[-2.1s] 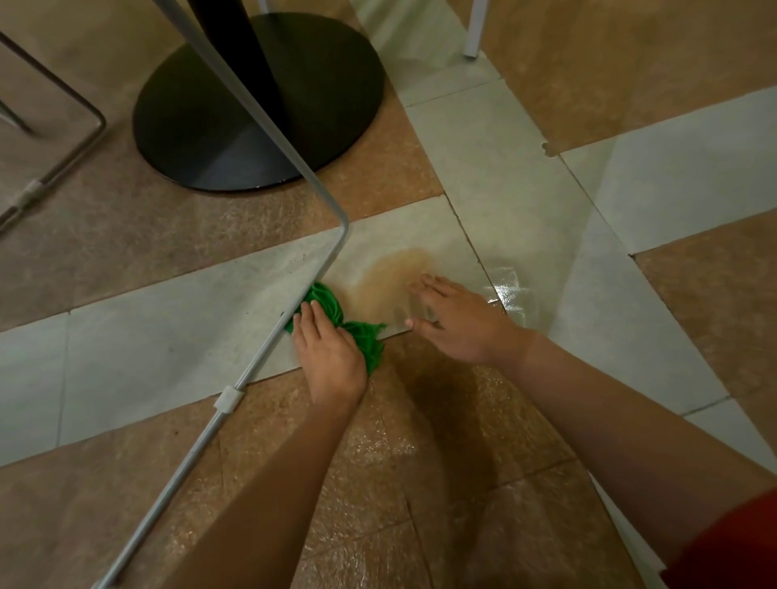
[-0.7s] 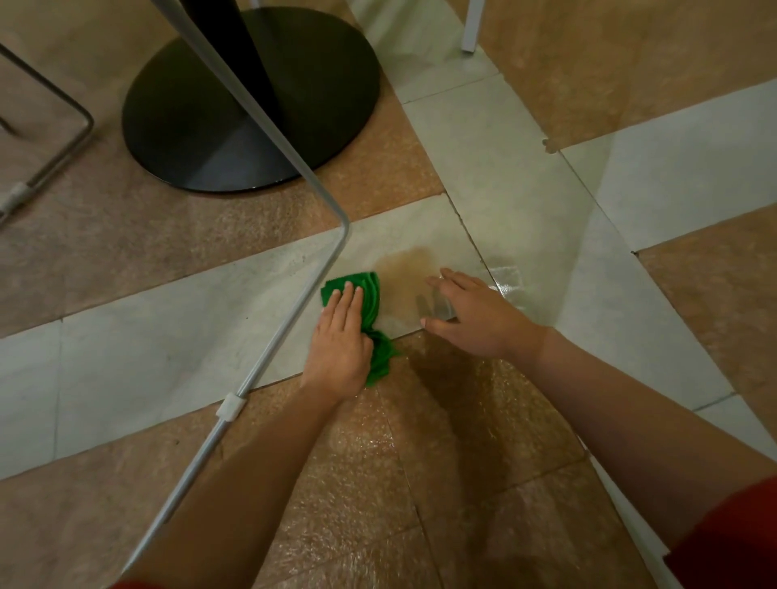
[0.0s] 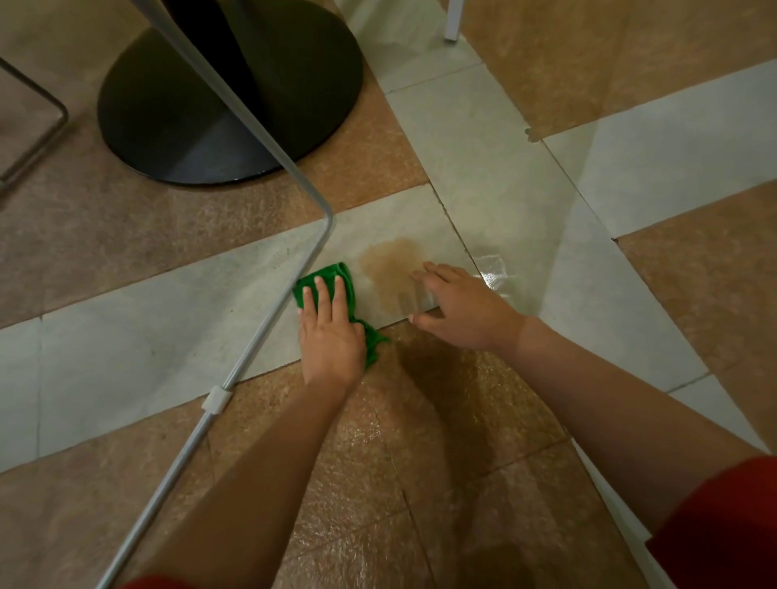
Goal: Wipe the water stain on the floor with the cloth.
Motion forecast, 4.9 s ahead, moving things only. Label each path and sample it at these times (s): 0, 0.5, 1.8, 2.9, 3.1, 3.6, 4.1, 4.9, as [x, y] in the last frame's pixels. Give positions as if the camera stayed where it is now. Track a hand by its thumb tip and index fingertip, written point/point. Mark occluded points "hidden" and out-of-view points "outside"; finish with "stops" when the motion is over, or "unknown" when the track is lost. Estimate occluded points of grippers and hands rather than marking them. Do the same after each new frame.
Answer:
green cloth: [339, 312] [333, 309] [358, 278] [370, 307] [372, 297] [409, 315] [412, 305] [403, 283]
left hand: [350, 315]/[331, 274] [342, 310]/[325, 270] [365, 279]/[351, 235] [368, 325]/[376, 275] [385, 303]/[375, 256] [422, 323]/[415, 274] [416, 326]/[424, 276] [408, 290]/[410, 244]
right hand: [407, 311]/[408, 264] [410, 310]/[412, 262] [419, 283]/[428, 232] [431, 282]/[442, 232] [429, 290]/[439, 239] [437, 289]/[448, 240] [438, 297]/[446, 243] [461, 279]/[471, 236]

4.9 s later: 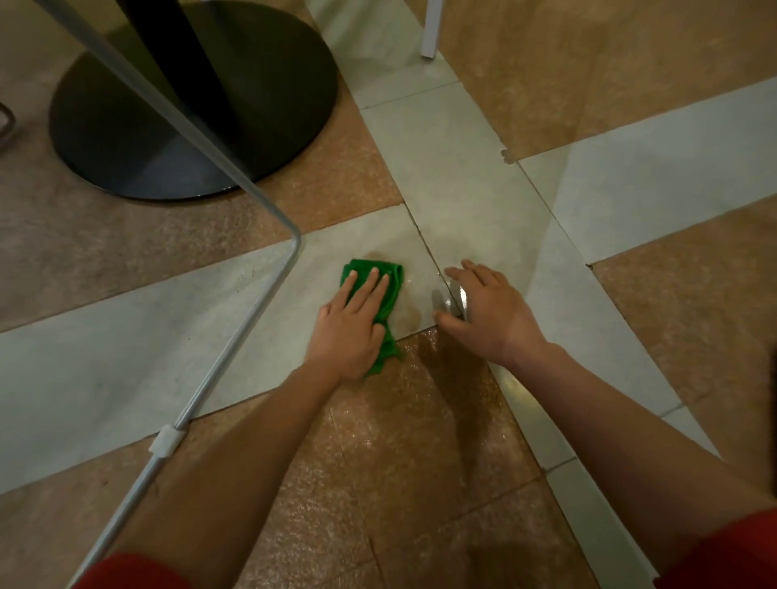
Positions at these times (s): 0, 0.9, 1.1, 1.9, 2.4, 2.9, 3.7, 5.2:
green cloth: [374, 310] [391, 286] [365, 269] [423, 276] [436, 272] [430, 294] [409, 321] [456, 288]
left hand: [379, 317]/[382, 269] [395, 294]/[404, 250] [370, 272]/[377, 232] [423, 285]/[441, 245] [441, 280]/[455, 241] [436, 300]/[448, 257] [420, 333]/[425, 284] [466, 295]/[467, 251]
right hand: [433, 308]/[444, 262] [442, 301]/[454, 251] [447, 299]/[460, 250] [468, 304]/[483, 259] [480, 309]/[499, 266] [489, 319]/[505, 276] [472, 329]/[484, 279] [521, 317]/[544, 271]

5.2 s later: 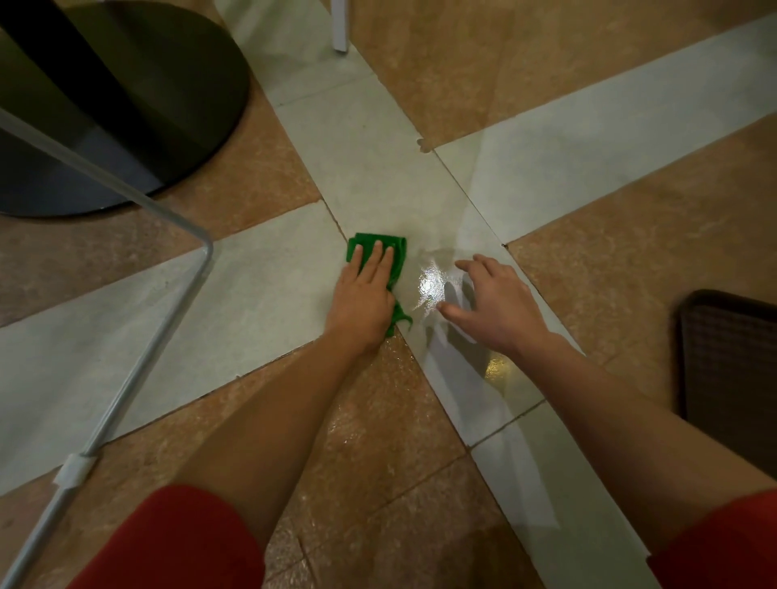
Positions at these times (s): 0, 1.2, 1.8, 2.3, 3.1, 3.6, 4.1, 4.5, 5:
green cloth: [378, 279] [416, 337] [388, 337] [349, 351] [263, 319] [276, 274] [419, 306] [429, 269] [462, 380]
left hand: [387, 285]/[385, 242] [417, 350]/[428, 307] [397, 351]/[402, 304] [364, 363]/[361, 317] [280, 325]/[264, 287] [295, 276]/[283, 240] [431, 321]/[443, 281] [445, 278]/[446, 241] [469, 408]/[485, 366]
right hand: [437, 301]/[457, 254] [434, 292]/[455, 251] [432, 322]/[439, 278] [438, 332]/[446, 289] [402, 303]/[406, 262] [404, 293]/[409, 256] [480, 308]/[491, 268] [528, 324]/[535, 285] [487, 328]/[493, 286]

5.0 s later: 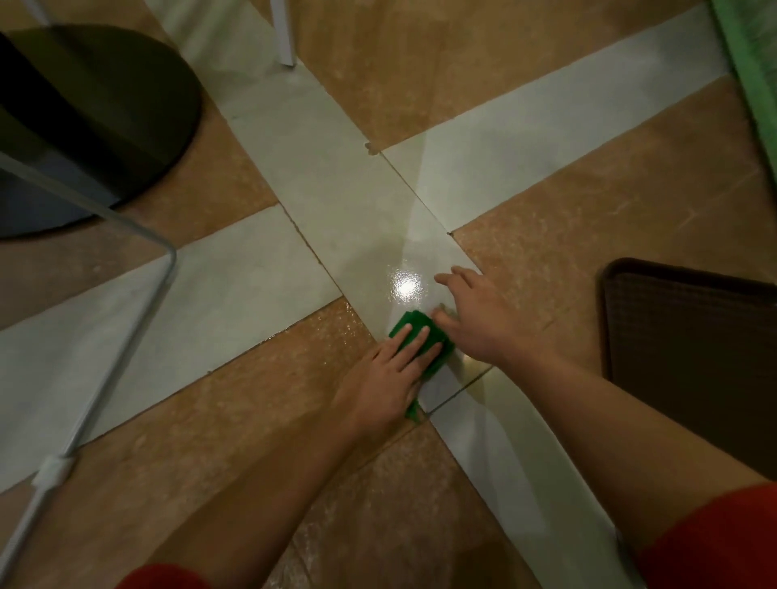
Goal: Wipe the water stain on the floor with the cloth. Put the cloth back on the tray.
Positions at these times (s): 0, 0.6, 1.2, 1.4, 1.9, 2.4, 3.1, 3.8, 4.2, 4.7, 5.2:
green cloth: [416, 355] [329, 373] [360, 412] [373, 424] [444, 445] [596, 399] [725, 450] [749, 537] [751, 541] [730, 538] [725, 541]
left hand: [423, 378]/[437, 341] [331, 384]/[326, 349] [353, 417]/[346, 379] [364, 424]/[362, 388] [428, 436]/[425, 408] [555, 399]/[544, 390] [674, 440]/[659, 380] [693, 545]/[710, 484] [677, 534]/[698, 482] [690, 536]/[688, 487] [668, 466]/[657, 432]
right hand: [432, 304]/[436, 268] [343, 339]/[347, 309] [371, 371]/[382, 344] [382, 375]/[394, 360] [448, 400]/[447, 382] [614, 361]/[618, 356] [739, 446]/[761, 447] [752, 518]/[761, 506] [756, 535]/[775, 498] [719, 520]/[720, 494] [688, 445]/[688, 419]

